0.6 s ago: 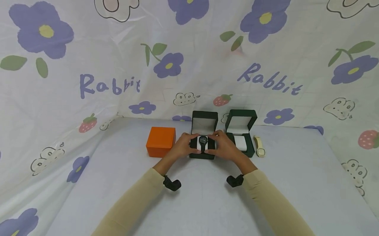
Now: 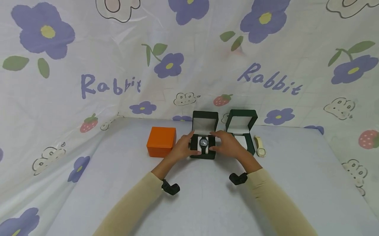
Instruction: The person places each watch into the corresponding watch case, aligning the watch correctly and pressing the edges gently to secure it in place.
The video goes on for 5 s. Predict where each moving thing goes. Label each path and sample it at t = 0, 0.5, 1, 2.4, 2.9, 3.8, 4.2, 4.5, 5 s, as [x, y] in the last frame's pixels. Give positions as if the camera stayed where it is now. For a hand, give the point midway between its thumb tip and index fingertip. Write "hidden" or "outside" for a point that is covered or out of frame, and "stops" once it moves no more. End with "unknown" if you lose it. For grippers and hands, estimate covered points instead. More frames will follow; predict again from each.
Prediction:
right hand: [211, 138] [220, 117] [213, 112] [209, 120] [208, 122] [208, 131] [208, 133] [207, 136] [207, 140]

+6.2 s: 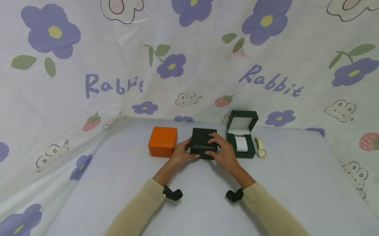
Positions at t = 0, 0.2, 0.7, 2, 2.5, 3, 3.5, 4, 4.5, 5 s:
cream-colored watch: [261, 151] [261, 151] [261, 151] [261, 151] [261, 151] [261, 151] [262, 151] [262, 152] [264, 148] [264, 144]
left hand: [199, 143] [199, 143] [199, 138] [230, 134] [236, 137] [240, 138] [240, 139] [239, 141] [238, 145] [238, 144]
right hand: [209, 145] [209, 145] [214, 140] [259, 137] [265, 139] [264, 144] [260, 148] [260, 150] [261, 145] [262, 143]

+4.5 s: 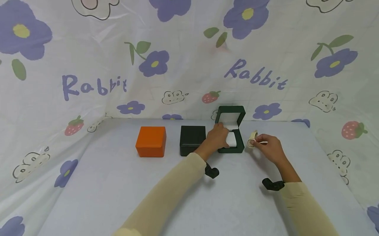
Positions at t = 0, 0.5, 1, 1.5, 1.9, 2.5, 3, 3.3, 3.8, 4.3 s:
white watch cushion: [231, 139] [231, 139] [230, 138] [230, 136] [225, 139] [218, 142] [215, 144] [213, 144] [210, 141] [207, 140]
cream-colored watch: [252, 142] [252, 139] [251, 138] [250, 138] [246, 139] [235, 139] [225, 139] [221, 141] [218, 140] [213, 137]
left hand: [227, 140] [227, 140] [228, 138] [228, 134] [224, 136] [217, 137] [214, 139] [212, 140] [209, 139] [206, 137]
right hand: [250, 139] [250, 137] [248, 136] [247, 135] [243, 136] [235, 135] [225, 135] [221, 137] [219, 135] [215, 135]

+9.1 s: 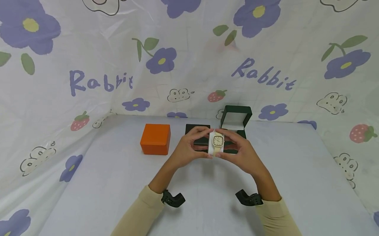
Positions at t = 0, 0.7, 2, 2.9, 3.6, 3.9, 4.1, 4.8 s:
white watch cushion: [216, 143] [215, 142] [232, 132] [237, 134] [237, 135] stops
cream-colored watch: [218, 141] [216, 140] [233, 130] [239, 130] [237, 132] stops
left hand: [213, 140] [212, 139] [228, 130] [233, 131] [232, 132] [233, 132] stops
right hand: [217, 140] [219, 140] [235, 132] [239, 132] [238, 133] stops

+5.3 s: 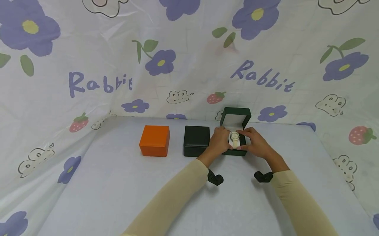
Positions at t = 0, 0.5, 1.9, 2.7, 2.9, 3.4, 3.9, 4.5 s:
right hand: [236, 137] [235, 138] [238, 137] [248, 106] [245, 107] [239, 109] [236, 114] [237, 120]

